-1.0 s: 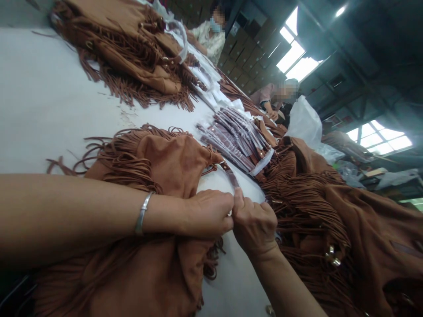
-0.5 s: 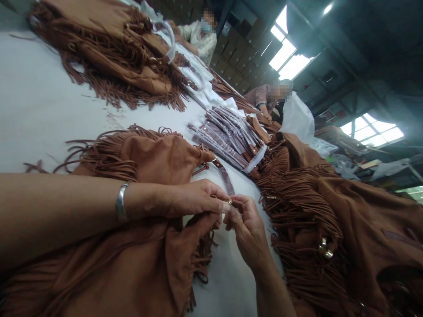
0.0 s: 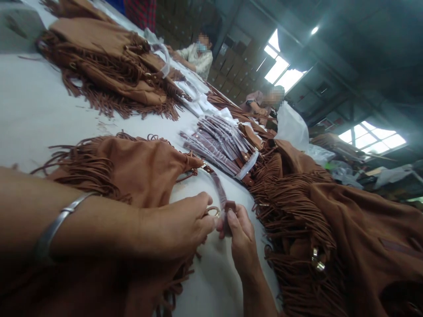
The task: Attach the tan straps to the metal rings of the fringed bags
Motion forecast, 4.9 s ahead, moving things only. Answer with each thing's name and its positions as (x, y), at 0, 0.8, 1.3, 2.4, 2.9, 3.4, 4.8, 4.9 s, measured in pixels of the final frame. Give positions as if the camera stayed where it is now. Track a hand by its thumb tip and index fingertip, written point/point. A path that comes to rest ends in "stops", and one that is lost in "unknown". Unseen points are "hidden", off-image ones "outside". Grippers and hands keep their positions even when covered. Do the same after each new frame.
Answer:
tan fringed suede bag: (126, 216) (98, 246) (116, 242) (115, 229) (102, 224) (98, 220) (110, 234) (109, 235)
plastic-wrapped tan strap: (221, 194) (207, 198) (213, 206) (221, 235) (216, 224) (205, 188) (227, 201) (226, 202)
left hand: (213, 217)/(211, 214) (209, 230)/(209, 229) (210, 219)/(211, 220) (208, 218)/(206, 218) (206, 221)/(200, 224) (207, 204)/(207, 210) (199, 211)/(199, 209) (199, 211)/(198, 209)
right hand: (232, 210)/(224, 208) (220, 235)/(218, 255) (224, 231)/(215, 236) (290, 281)/(277, 272) outside/(226, 312) (239, 197)/(235, 189) (210, 219)/(211, 203) (209, 217)/(211, 202)

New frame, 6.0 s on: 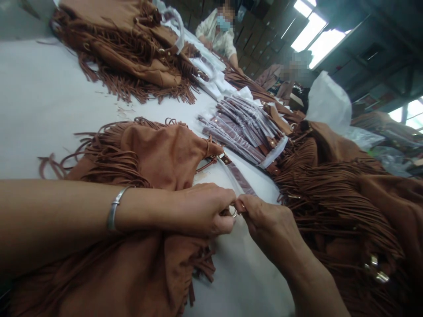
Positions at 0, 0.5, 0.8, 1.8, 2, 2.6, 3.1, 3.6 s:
tan fringed suede bag: (139, 233) (134, 234) (134, 237) (123, 237) (120, 240) (120, 241) (119, 241) (123, 231)
plastic-wrapped tan strap: (252, 194) (255, 197) (265, 205) (259, 207) (259, 208) (257, 213) (281, 242) (284, 232)
left hand: (230, 219)/(232, 212) (228, 231)/(216, 231) (222, 238)/(217, 236) (222, 241)/(211, 237) (218, 242)/(212, 239) (242, 263)/(218, 240) (227, 255)/(223, 247) (222, 249)/(224, 245)
right hand: (245, 206)/(243, 211) (247, 213)/(238, 202) (252, 226)/(244, 216) (251, 226)/(246, 229) (249, 221)/(242, 223) (251, 234)/(242, 230) (252, 260)/(249, 245) (253, 252)/(247, 233)

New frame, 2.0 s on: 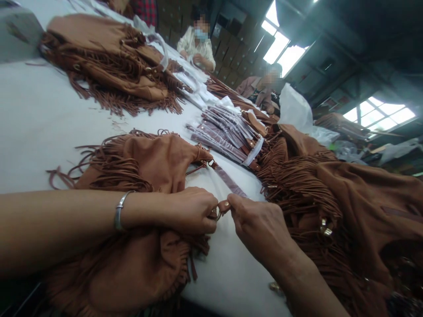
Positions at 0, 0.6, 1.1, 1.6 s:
tan fringed suede bag: (132, 229) (134, 228) (133, 228) (136, 219)
plastic-wrapped tan strap: (242, 195) (240, 198) (255, 212) (256, 203)
left hand: (212, 222)/(207, 222) (230, 231)/(211, 220) (219, 228)/(215, 223) (214, 224)/(216, 221)
right hand: (234, 204)/(230, 207) (235, 212)/(230, 211) (236, 227)/(234, 218) (237, 222)/(232, 209)

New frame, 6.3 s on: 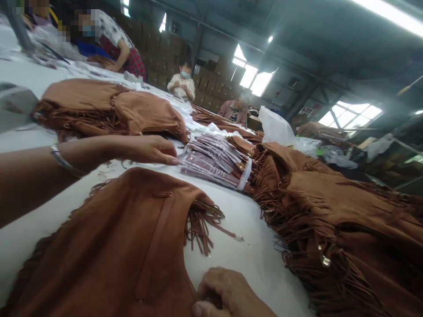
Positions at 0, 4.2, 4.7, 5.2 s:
tan fringed suede bag: (126, 251) (201, 208) (193, 209) (159, 213)
plastic-wrapped tan strap: hidden hidden (221, 169) (205, 168)
right hand: (195, 314)/(199, 308) (255, 252)/(252, 258) (229, 178)/(226, 178) (227, 182)/(224, 184)

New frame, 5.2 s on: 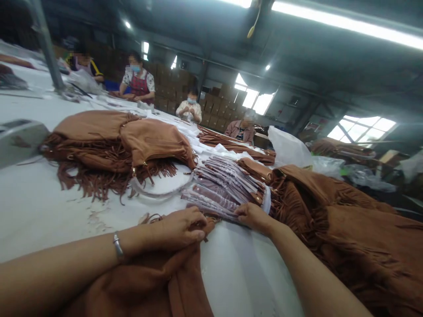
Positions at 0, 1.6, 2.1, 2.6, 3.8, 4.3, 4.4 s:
tan fringed suede bag: (152, 282) hidden hidden hidden hidden hidden outside

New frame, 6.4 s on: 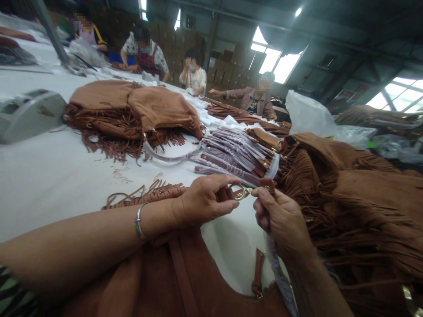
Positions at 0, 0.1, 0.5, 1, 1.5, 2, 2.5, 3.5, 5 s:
tan fringed suede bag: (165, 277) (165, 277) (166, 276) (165, 285) (167, 269) (165, 281) (166, 276) stops
plastic-wrapped tan strap: (280, 275) (273, 273) (266, 271) (286, 282) (267, 273) (277, 274) (269, 270) (266, 274) (276, 278)
left hand: (237, 204)/(243, 184) (237, 202)/(242, 182) (238, 204)/(241, 186) (233, 212)/(241, 205) (233, 202)/(242, 184) (234, 204)/(239, 195) (233, 201)/(237, 185) (233, 204)/(245, 187) (235, 206)/(235, 200)
right hand: (257, 186)/(255, 195) (251, 187)/(247, 195) (240, 192)/(241, 201) (242, 202)/(246, 211) (241, 193)/(239, 200) (247, 191)/(245, 202) (239, 197)/(240, 200) (239, 194)/(239, 201) (241, 195)/(244, 200)

